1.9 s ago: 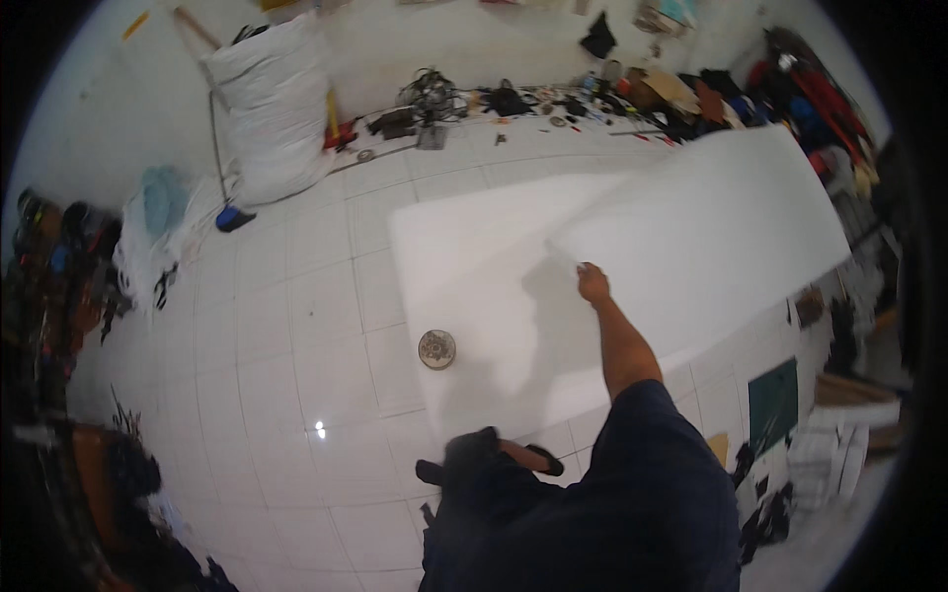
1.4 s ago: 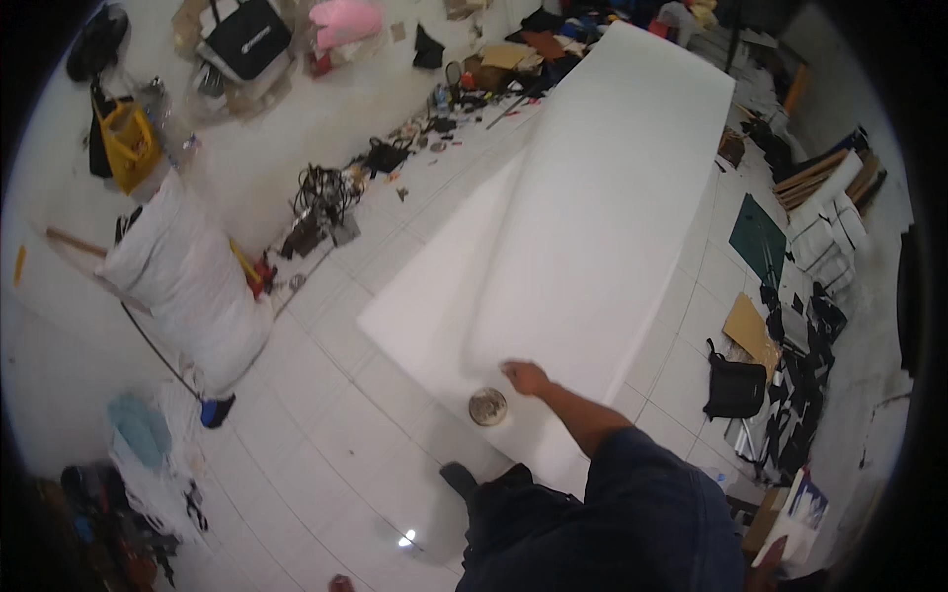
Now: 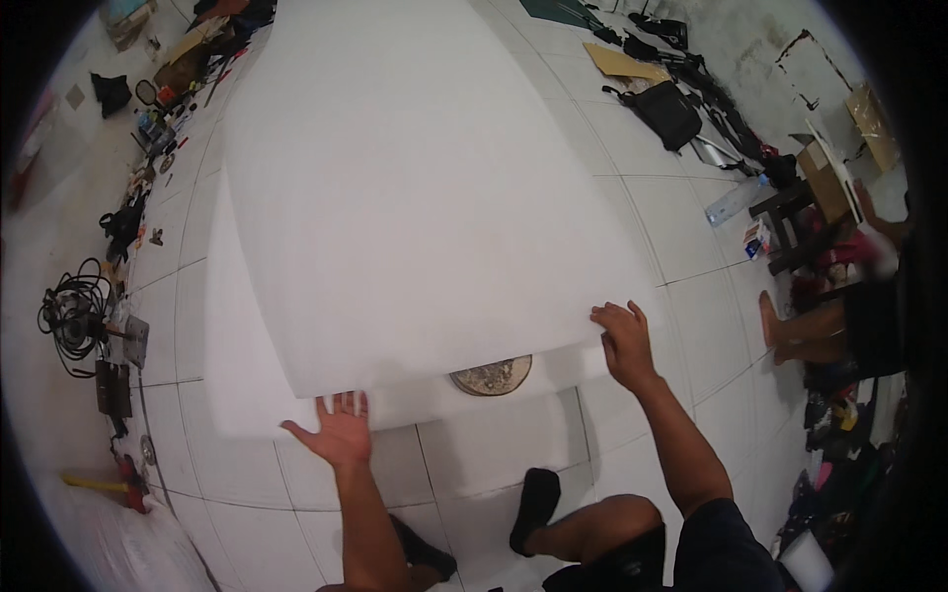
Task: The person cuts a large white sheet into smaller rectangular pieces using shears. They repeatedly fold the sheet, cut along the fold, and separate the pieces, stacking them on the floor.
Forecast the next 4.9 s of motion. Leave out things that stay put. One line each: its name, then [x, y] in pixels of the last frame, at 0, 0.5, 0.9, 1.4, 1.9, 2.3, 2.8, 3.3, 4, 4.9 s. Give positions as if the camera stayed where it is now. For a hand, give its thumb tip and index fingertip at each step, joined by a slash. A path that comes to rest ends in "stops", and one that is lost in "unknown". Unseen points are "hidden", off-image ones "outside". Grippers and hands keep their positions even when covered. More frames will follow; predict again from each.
large white foam sheet: [415, 185] [413, 198] [405, 212] [412, 264] [412, 280] [408, 289] [461, 267] [464, 263] [419, 309] [368, 25]
round concrete-filled can weight: [492, 374] [492, 374] [492, 374] [489, 372] [495, 450] [488, 444] [485, 445] [485, 445] [485, 445] [495, 440]
left hand: [281, 419]/[321, 385] [298, 376]/[283, 373] [362, 365]/[350, 382] [369, 366]/[354, 382] [374, 374]/[360, 387] [378, 382]/[360, 382] [370, 395]/[362, 403] [363, 403]/[355, 400] [322, 407]/[289, 408] [428, 411]/[420, 375]
right hand: [608, 337]/[596, 319] [585, 334]/[578, 320] [524, 365]/[538, 348] [491, 368]/[509, 359] [496, 452]/[507, 440] [485, 453]/[499, 438] [610, 360]/[611, 366] [629, 334]/[650, 335] [630, 332]/[650, 331] [497, 451]/[507, 438]

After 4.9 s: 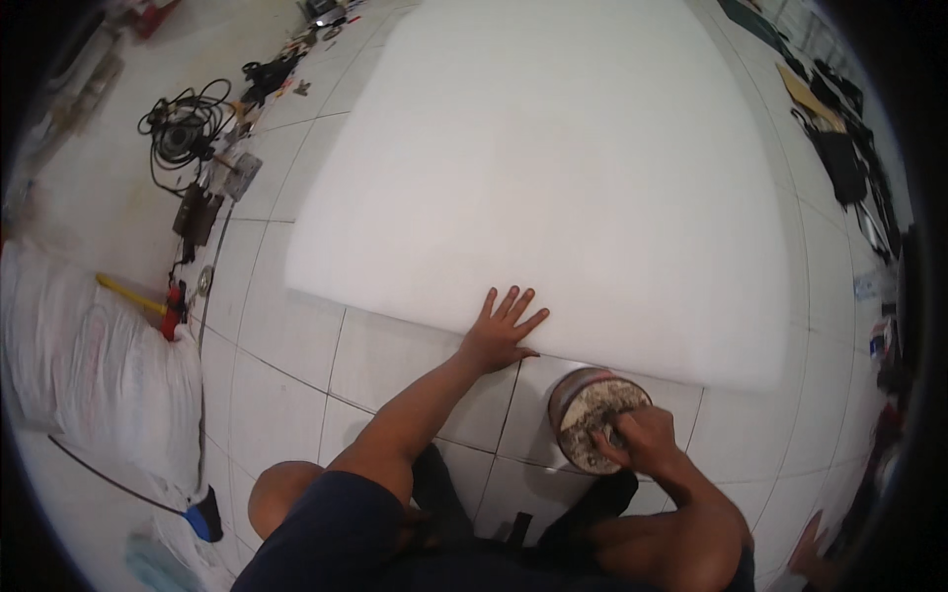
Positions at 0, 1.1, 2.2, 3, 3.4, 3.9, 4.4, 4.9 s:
round concrete-filled can weight: [598, 419] [604, 306] stops
left hand: [531, 356]/[542, 311] [475, 462]/[464, 433] [801, 327]/[750, 340] [771, 1]/[758, 7] [755, 11]/[747, 20] outside outside outside
right hand: [594, 432]/[614, 421] [667, 450]/[687, 414] unknown

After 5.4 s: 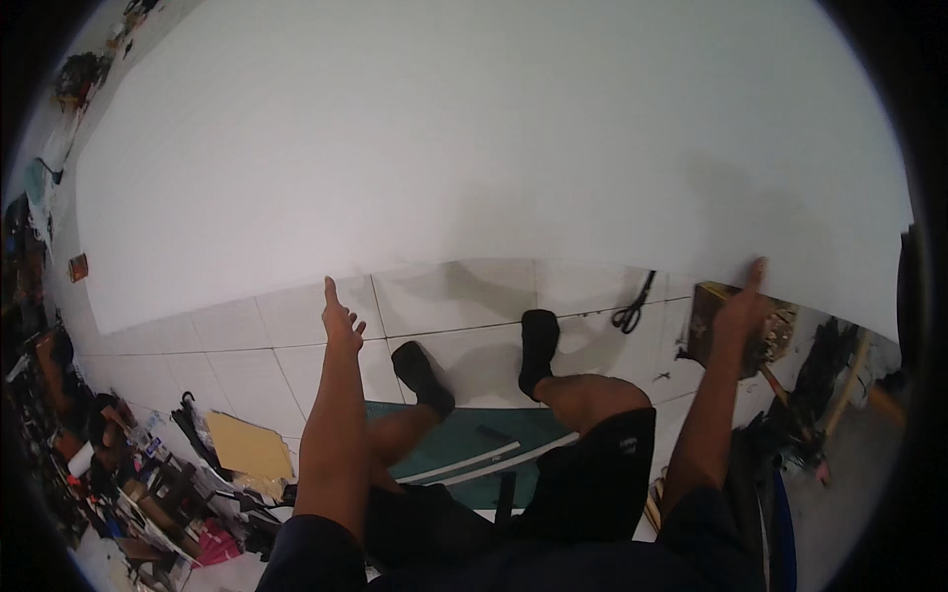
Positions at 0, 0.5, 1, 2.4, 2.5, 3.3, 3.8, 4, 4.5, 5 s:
large white foam sheet: [459, 133] [433, 160] [469, 142] [317, 134] [308, 141] [482, 138] stops
large black shears: [635, 305] [635, 305] [635, 305] [635, 305] [635, 305] [625, 284] [626, 297] [598, 301] [543, 285] [532, 273]
left hand: [323, 285]/[330, 305] [335, 255]/[345, 261] [336, 244]/[345, 248] [349, 240]/[346, 261] [347, 242]/[344, 263] [491, 247]/[475, 205] [496, 252]/[497, 224] [502, 252]/[503, 225] [514, 253]/[512, 225] [515, 250]/[513, 238]
right hand: [750, 258]/[745, 266] [651, 197]/[655, 215] [647, 202]/[640, 215] [500, 249]/[498, 223] [500, 249]/[497, 223] [612, 312]/[625, 313] [605, 319]/[618, 317] [582, 336]/[588, 329] [541, 312]/[538, 317] [520, 301]/[527, 306]

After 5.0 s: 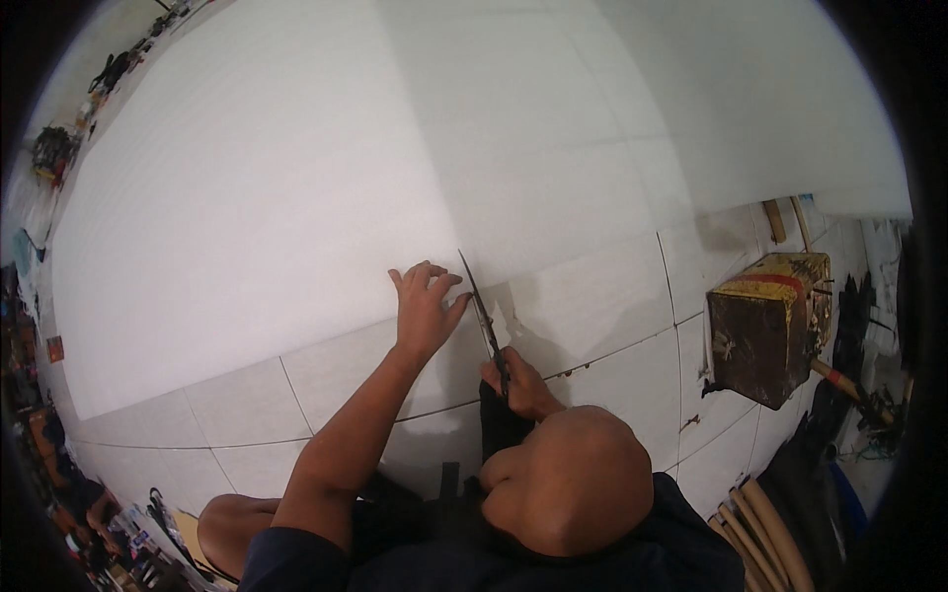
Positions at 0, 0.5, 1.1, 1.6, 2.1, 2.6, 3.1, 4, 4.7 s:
large white foam sheet: [385, 155] [370, 147] [374, 122] [374, 124] [372, 157] stops
large black shears: [487, 326] [469, 282] [444, 190] [448, 111] [403, 84] outside outside outside outside
left hand: [463, 298]/[457, 283] [451, 301]/[452, 294] [441, 310]/[440, 298] [448, 315]/[444, 302] [491, 311]/[470, 257] [487, 316]/[471, 263] [484, 308]/[465, 254] [400, 134]/[364, 113] [356, 69]/[330, 63]
right hand: [481, 369]/[496, 373] [466, 321]/[480, 338] [435, 226]/[454, 259] [413, 171]/[435, 208] [419, 173]/[442, 210] [385, 91]/[410, 118] [369, 55]/[387, 82] [385, 77]/[402, 100] [365, 6]/[382, 24]

